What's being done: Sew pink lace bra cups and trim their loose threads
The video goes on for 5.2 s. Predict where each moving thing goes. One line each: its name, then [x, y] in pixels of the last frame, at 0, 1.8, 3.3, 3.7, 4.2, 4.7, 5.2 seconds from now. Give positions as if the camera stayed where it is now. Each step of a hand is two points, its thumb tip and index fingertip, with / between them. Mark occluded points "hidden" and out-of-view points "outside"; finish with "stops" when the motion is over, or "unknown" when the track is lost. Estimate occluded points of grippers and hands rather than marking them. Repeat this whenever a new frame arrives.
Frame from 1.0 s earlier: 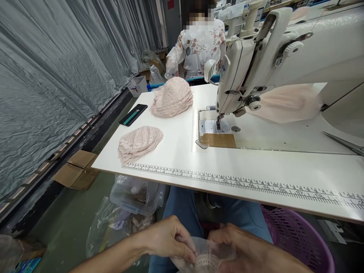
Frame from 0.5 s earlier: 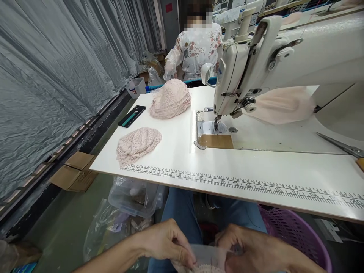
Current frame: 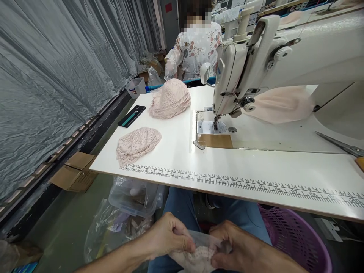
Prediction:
pink lace bra cup: [199, 255] [186, 208] [207, 249] [207, 252] [203, 255] [208, 256] [206, 256]
right hand: [218, 268]/[224, 268] [193, 223]/[183, 206] [209, 248]/[219, 259] [206, 246]/[220, 258] unknown

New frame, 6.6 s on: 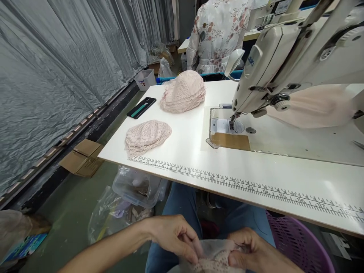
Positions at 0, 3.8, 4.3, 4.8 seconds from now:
pink lace bra cup: [213, 259] [209, 266] [210, 268] [211, 264]
left hand: [203, 267]/[207, 260] outside/[208, 268] outside/[208, 272] outside/[205, 267]

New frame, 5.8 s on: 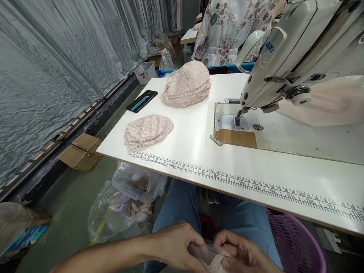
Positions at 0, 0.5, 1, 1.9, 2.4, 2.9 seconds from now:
pink lace bra cup: [214, 261] [215, 265] [213, 264] [191, 151] [181, 100] [188, 79]
left hand: outside/[203, 269] outside/[205, 272] outside/[204, 271] [189, 208]/[203, 226] [159, 93]/[157, 85] [175, 89]/[176, 74]

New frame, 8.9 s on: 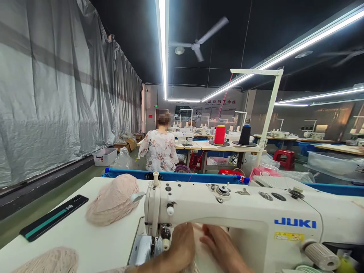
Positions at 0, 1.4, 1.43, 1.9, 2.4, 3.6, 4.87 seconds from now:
sheer pink mesh lining piece: [200, 249] [211, 251] [212, 252] [215, 253] [225, 257] [219, 271] [225, 270]
left hand: [197, 240]/[201, 230] [195, 230]/[200, 229] [197, 234]/[201, 229] [206, 231]/[203, 227] [218, 245]/[212, 230] [233, 272]/[230, 263] [230, 255]/[222, 261]
right hand: [202, 234]/[203, 234] [214, 228]/[213, 224] [214, 228]/[213, 223] [223, 233]/[221, 238] [234, 241]/[238, 257] [225, 263]/[221, 265] [230, 258]/[229, 268]

